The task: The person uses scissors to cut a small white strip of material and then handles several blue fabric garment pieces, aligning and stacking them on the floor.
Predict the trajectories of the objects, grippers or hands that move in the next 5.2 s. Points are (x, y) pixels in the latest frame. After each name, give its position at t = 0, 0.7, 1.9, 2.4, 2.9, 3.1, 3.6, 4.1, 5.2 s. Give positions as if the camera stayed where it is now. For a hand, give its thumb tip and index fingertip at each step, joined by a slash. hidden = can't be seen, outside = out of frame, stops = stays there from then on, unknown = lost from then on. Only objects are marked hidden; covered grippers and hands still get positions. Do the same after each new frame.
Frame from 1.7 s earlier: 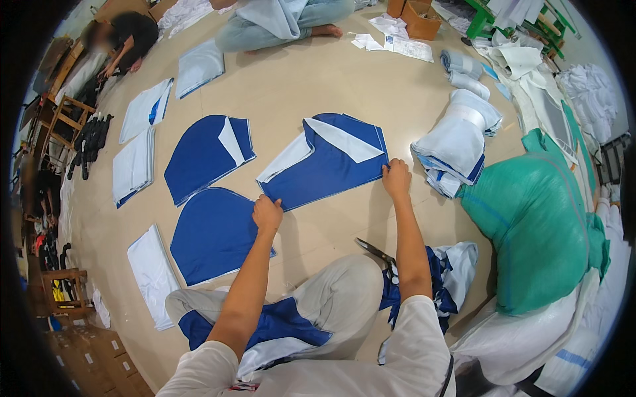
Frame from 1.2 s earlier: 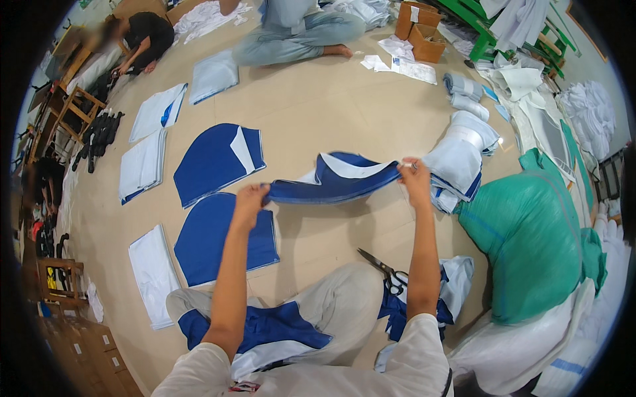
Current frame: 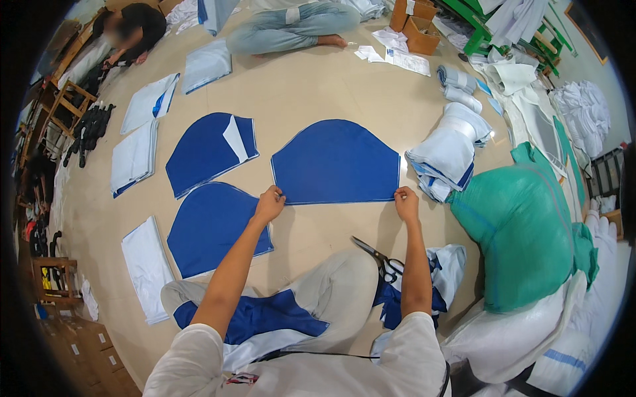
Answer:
blue fabric sleeve piece: (336, 165) (324, 182) (324, 182) (324, 182) (324, 182) (324, 182) hidden hidden hidden
blue fabric sleeve piece: (273, 322) (264, 322) (301, 325) (331, 166) (344, 146) (341, 160) (336, 162) stops
blue fabric sleeve piece: hidden hidden hidden hidden hidden hidden (427, 266) (449, 286) (219, 344)
left hand: (282, 198)/(278, 195) (239, 338)/(228, 326) (230, 337)/(227, 327) (260, 135)/(256, 132) (279, 170)/(281, 165) (280, 187)/(282, 183) (273, 206)/(274, 199) (348, 229)/(351, 211) (258, 284)/(244, 285)
right hand: (396, 193)/(397, 191) (304, 337)/(302, 325) (421, 258)/(423, 254) (420, 121)/(422, 119) (407, 178)/(407, 176) (393, 193)/(393, 191) (417, 243)/(421, 239) (463, 270)/(460, 265) (258, 299)/(258, 273)

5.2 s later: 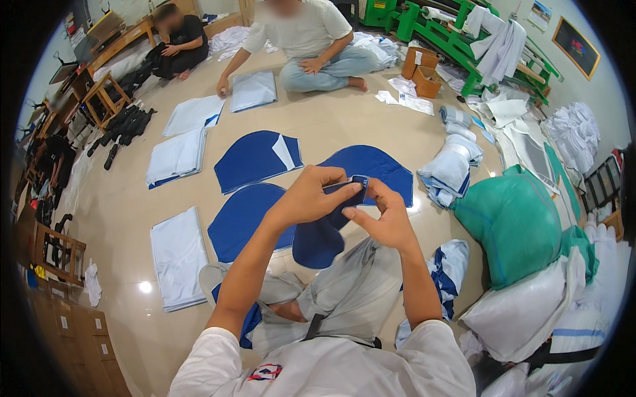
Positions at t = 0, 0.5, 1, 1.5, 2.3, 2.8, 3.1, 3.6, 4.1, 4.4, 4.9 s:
blue fabric sleeve piece: (326, 226) (328, 219) (362, 194) (358, 193) (363, 159) (359, 183) (364, 182) (358, 181) stops
blue fabric sleeve piece: hidden hidden hidden hidden hidden hidden (454, 261) (455, 260) (453, 259) (455, 260) (370, 231)
left hand: (355, 187)/(339, 197) (329, 182)/(316, 181) (333, 210)/(330, 189) (300, 184)/(301, 176) (320, 166)/(323, 161) (315, 200)/(322, 197) (317, 204)/(321, 199) (319, 219)/(320, 213) (321, 236)/(321, 230) (324, 240)/(325, 233) (385, 257)/(386, 230)
right hand: (350, 204)/(352, 186) (358, 188)/(352, 179) (375, 193)/(376, 176) (419, 150)/(423, 148) (418, 169)/(419, 170) (409, 201)/(412, 200) (414, 207)/(416, 206) (442, 257)/(446, 253) (437, 268)/(437, 264) (451, 253)/(451, 250) (441, 209)/(437, 198)

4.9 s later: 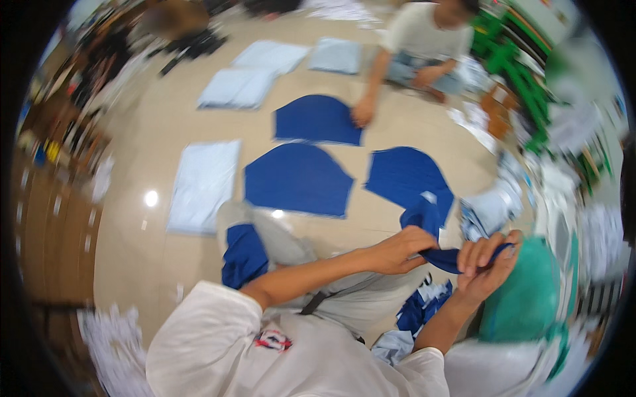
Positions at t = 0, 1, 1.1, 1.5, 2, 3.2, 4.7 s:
blue fabric sleeve piece: (433, 238) (418, 144) (431, 149) (439, 136) (447, 145) (447, 145) hidden
blue fabric sleeve piece: (244, 255) (418, 146) (429, 151) (427, 128) (429, 131) (429, 131) hidden
blue fabric sleeve piece: hidden hidden hidden hidden (426, 315) (479, 303) (362, 202)
left hand: (424, 268)/(437, 244) (284, 232)/(283, 222) (285, 232)/(283, 223) (282, 231)/(279, 223) (324, 221)/(324, 214) (450, 273)/(464, 249) (375, 152)/(379, 171)
right hand: (505, 249)/(505, 237) (432, 142)/(432, 138) (441, 136)/(442, 133) (449, 150)/(459, 144) (432, 300)/(437, 300) (491, 287)/(488, 277) (423, 162)/(425, 156)

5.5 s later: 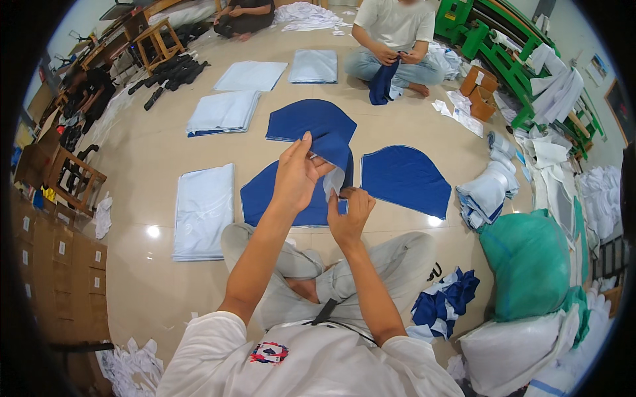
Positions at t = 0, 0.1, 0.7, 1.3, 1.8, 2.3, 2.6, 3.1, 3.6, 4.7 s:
blue fabric sleeve piece: (333, 164) (315, 172) (280, 185) (301, 119) (300, 81) (303, 112) (304, 113) (305, 117) (306, 118) (311, 124)
left hand: (306, 135)/(321, 139) (286, 144)/(295, 146) (270, 198)/(261, 194) (269, 113)/(266, 113) (271, 94)/(271, 91) (270, 134)/(273, 131) (270, 138)/(271, 135) (267, 140)/(269, 137) (267, 140)/(269, 137) (261, 216)/(256, 213)
right hand: (334, 198)/(346, 192) (335, 202)/(342, 197) (360, 153)/(361, 149) (357, 98)/(359, 99) (353, 99)/(353, 98) (343, 145)/(344, 142) (344, 148)/(343, 145) (353, 130)/(357, 131) (357, 130)/(361, 129) (439, 272)/(449, 263)

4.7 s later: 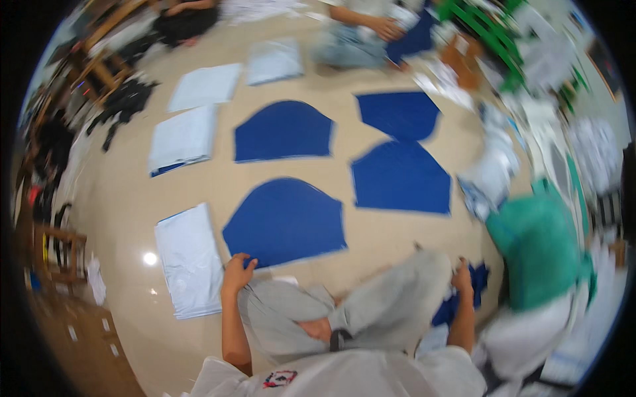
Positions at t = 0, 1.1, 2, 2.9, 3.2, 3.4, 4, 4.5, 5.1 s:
blue fabric sleeve piece: hidden (476, 272) (357, 245) (291, 313) (279, 330) (289, 331) (306, 272) (280, 199) (279, 223)
left hand: (249, 261)/(242, 258) (495, 312)/(508, 285) (419, 268)/(413, 221) (253, 329)/(251, 309) (241, 344)/(244, 337) (264, 367)/(264, 360) (233, 298)/(241, 293) (207, 211)/(213, 209) (242, 257)/(233, 255)
right hand: (449, 266)/(458, 254) (508, 314)/(523, 300) (422, 279)/(410, 239) (340, 312)/(340, 314) (331, 308)/(327, 314) (333, 306)/(328, 311) (361, 236)/(360, 239) (347, 194)/(349, 200) (337, 232)/(340, 232)

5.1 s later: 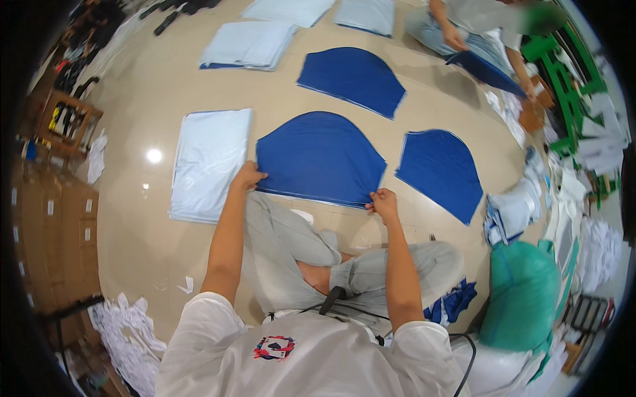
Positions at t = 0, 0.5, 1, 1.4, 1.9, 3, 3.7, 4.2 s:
blue fabric sleeve piece: hidden hidden (457, 296) (465, 304) (513, 265) (378, 194) (337, 242) (320, 189)
left hand: (269, 174)/(260, 169) (253, 172)/(241, 173) (246, 157)/(240, 158) (295, 147)/(293, 149) (524, 261)/(535, 235) (349, 135)/(335, 142) (355, 235)/(352, 222) (253, 166)/(268, 153)
right hand: (372, 193)/(374, 194) (408, 188)/(410, 191) (444, 293)/(448, 298) (479, 300)/(478, 301) (538, 254)/(532, 248) (447, 214)/(444, 202) (371, 224)/(368, 213) (375, 199)/(370, 188)

